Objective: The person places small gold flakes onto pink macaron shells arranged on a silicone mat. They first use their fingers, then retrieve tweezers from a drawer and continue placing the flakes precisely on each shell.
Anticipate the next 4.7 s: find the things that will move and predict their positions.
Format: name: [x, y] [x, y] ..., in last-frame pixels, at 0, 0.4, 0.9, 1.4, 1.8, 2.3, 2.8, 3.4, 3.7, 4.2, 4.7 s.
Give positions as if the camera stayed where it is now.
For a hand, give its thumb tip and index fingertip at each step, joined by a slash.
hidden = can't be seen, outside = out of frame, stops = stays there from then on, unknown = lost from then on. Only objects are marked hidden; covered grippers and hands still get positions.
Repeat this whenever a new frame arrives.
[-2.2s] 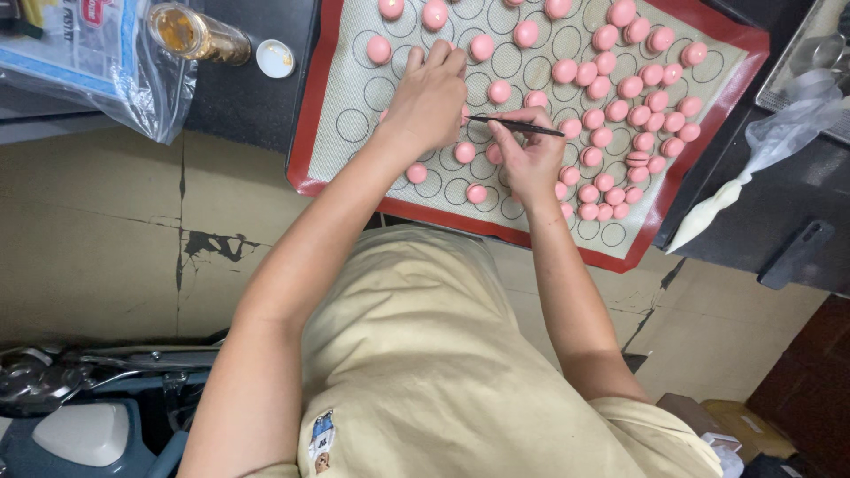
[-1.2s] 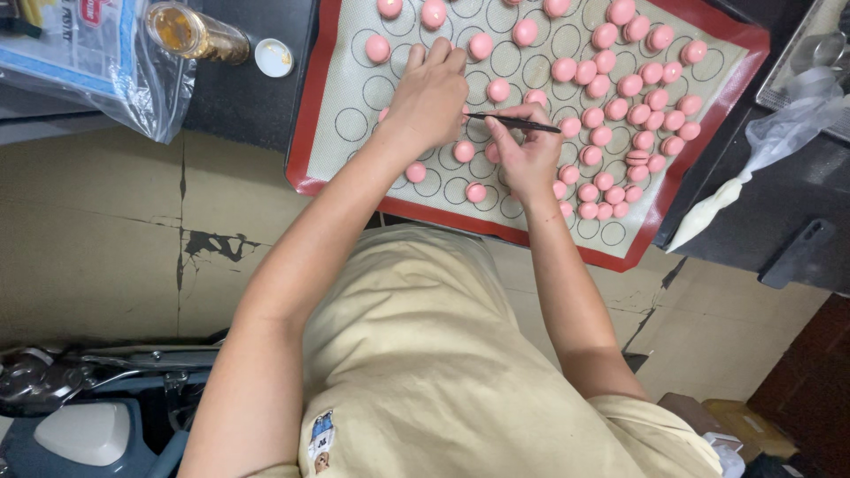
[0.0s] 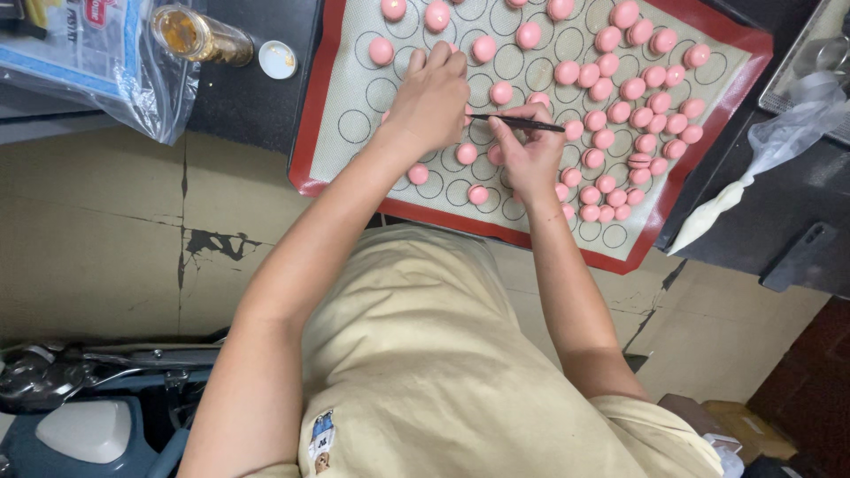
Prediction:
black tweezers: [518, 122] [524, 123] [514, 147] [510, 140] [508, 139] [545, 132] [531, 176] [578, 223] [578, 221] [571, 219] [571, 225]
small gold flake: hidden hidden hidden hidden hidden [429, 155] [446, 179] [466, 235] stops
left hand: [471, 116]/[464, 96] [454, 111]/[450, 100] [434, 142]/[428, 139] [429, 170]/[421, 165] [425, 173]/[419, 173] [423, 163]/[423, 161] [440, 186]/[448, 183] [457, 237]/[464, 229] [462, 243]/[467, 235] stops
right hand: [492, 121]/[503, 118] [496, 124]/[509, 120] [523, 125]/[504, 119] [518, 116]/[496, 121] [517, 116]/[498, 114] [584, 111]/[543, 121] [548, 173]/[538, 161] [555, 231]/[594, 206] [554, 230]/[592, 207] [551, 225]/[586, 206] [547, 229]/[584, 210]

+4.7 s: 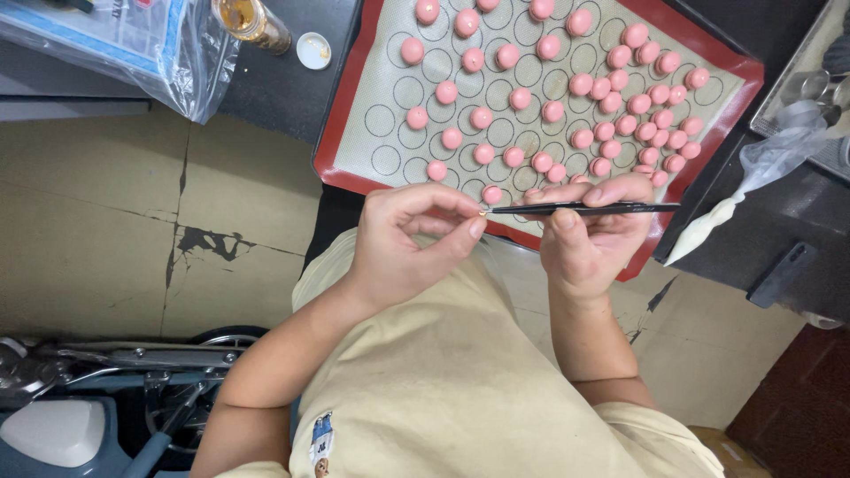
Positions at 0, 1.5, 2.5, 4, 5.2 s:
black tweezers: [584, 208] [566, 202] [518, 144] [534, 151] [515, 140]
small gold flake: [483, 214] [478, 196] hidden hidden hidden
left hand: [475, 223]/[478, 212] [464, 204]/[470, 192] [435, 171]/[435, 153] [443, 170]/[455, 139] [438, 167]/[451, 146]
right hand: [562, 211]/[597, 195] [547, 202]/[575, 189] [503, 140]/[518, 138] [520, 147]/[535, 144] [498, 138]/[515, 131]

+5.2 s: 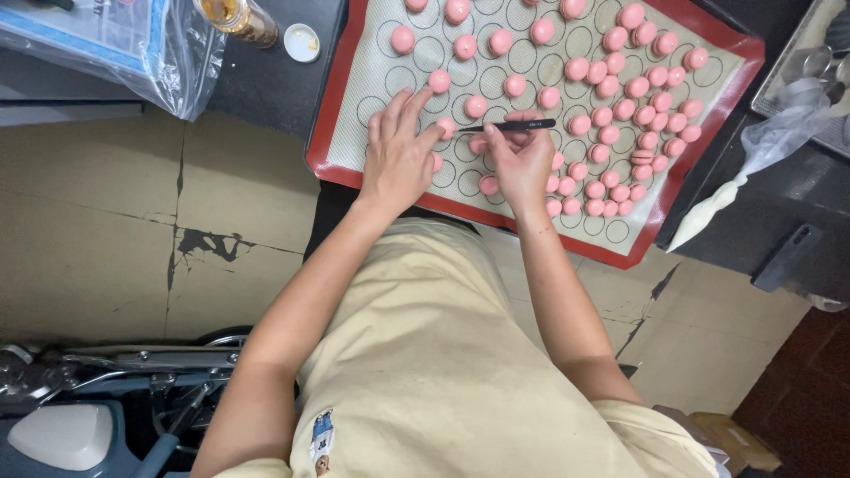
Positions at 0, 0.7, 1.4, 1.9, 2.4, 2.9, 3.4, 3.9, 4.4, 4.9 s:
black tweezers: [507, 126] [503, 123] [503, 125] [526, 136] [529, 138] [553, 132] [638, 195] [660, 226] [668, 233] [671, 234]
pink macaron: [446, 127] [446, 127] [446, 127] [446, 127] [446, 127] [476, 155] [530, 204] [549, 247] stops
small gold flake: hidden hidden hidden hidden hidden hidden [542, 204] [562, 252] stops
left hand: [430, 156]/[442, 135] [433, 146]/[444, 131] [440, 152]/[448, 131] [422, 151]/[438, 129] [436, 155]/[448, 125] [456, 144]/[451, 113] [518, 233]/[530, 150] [532, 275]/[553, 207] stops
right hand: [490, 125]/[507, 118] [484, 124]/[503, 117] [484, 126]/[502, 117] [508, 136]/[525, 128] [512, 139]/[529, 131] [552, 133]/[547, 125] [619, 212]/[631, 179] [648, 244]/[654, 208] [648, 248]/[657, 211] [654, 249]/[659, 210]

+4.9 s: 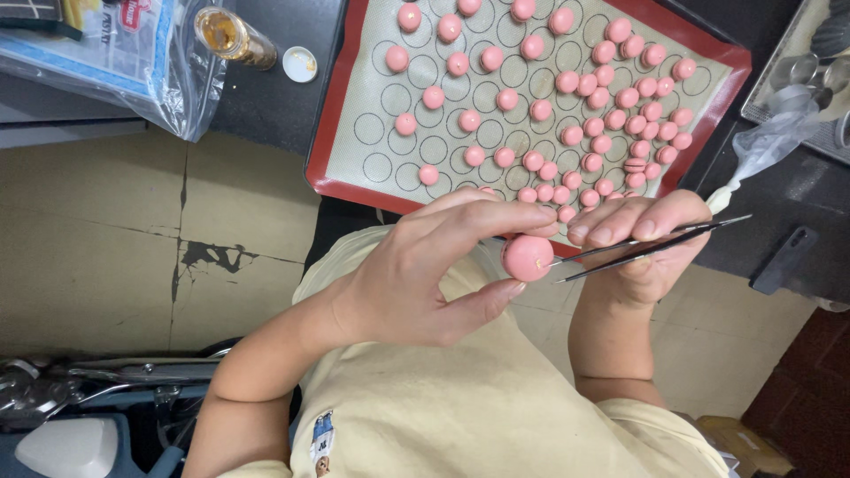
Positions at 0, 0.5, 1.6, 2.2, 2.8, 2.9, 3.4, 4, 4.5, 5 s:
black tweezers: [651, 243] [622, 265] [607, 274] [598, 292] [606, 193] [588, 190] [558, 191] [478, 151] [393, 91] [354, 149]
pink macaron: [529, 258] [504, 247] [505, 265] [505, 265] [436, 144] [438, 146] [430, 135] [421, 123] stops
small gold flake: [538, 262] [509, 249] [508, 263] hidden hidden hidden hidden hidden hidden hidden
left hand: [513, 281]/[530, 221] [540, 259]/[513, 211] [528, 253]/[515, 232] [533, 253]/[517, 234] [438, 158]/[447, 115] [436, 158]/[449, 119] [458, 166]/[464, 146] [387, 188]/[378, 191] [322, 142]/[320, 135] [306, 146]/[306, 180]
right hand: [635, 257]/[639, 220] [616, 276]/[627, 241] [598, 294]/[614, 252] [582, 311]/[606, 269] [580, 197]/[603, 184] [563, 190]/[581, 180] [533, 196]/[546, 179] [456, 163]/[462, 149] [373, 101]/[379, 92] [328, 157]/[334, 142]

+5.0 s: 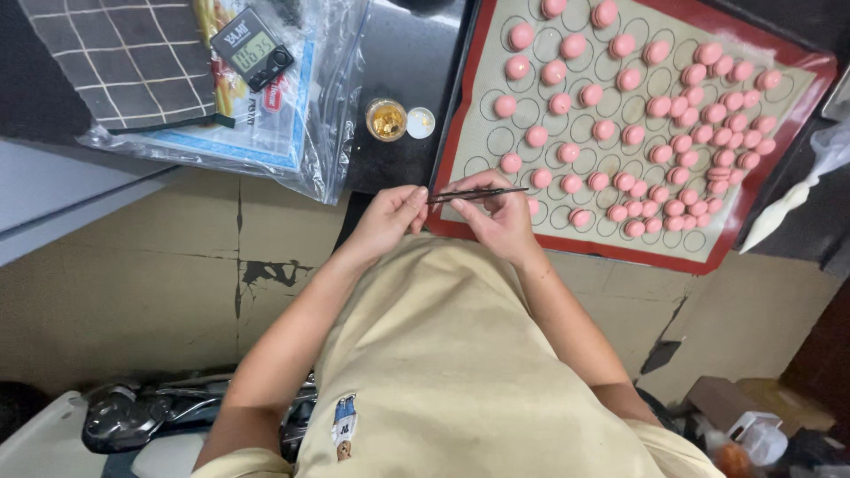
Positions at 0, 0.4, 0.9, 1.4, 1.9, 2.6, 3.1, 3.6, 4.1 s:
black tweezers: [478, 194] [524, 158] [473, 137] [460, 122] [489, 116] [553, 150] [601, 171] [631, 199] [618, 197]
small gold flake: [425, 125] [425, 125] [425, 125] [425, 125] hidden hidden [501, 184] [522, 215] [517, 222]
left hand: [422, 191]/[421, 220] [404, 200]/[397, 207] [421, 148]/[400, 138] [425, 138]/[410, 112] [418, 147]/[404, 123] [459, 153]/[460, 151] [491, 180]/[497, 179] [509, 219]/[508, 213] [508, 228]/[503, 222]
right hand: [454, 203]/[459, 190] [494, 162]/[507, 151] [453, 138]/[460, 127] [441, 124]/[448, 116] [460, 117]/[469, 113] [523, 156]/[539, 144] [557, 180]/[578, 160] [559, 216]/[593, 194] [549, 217]/[578, 196]

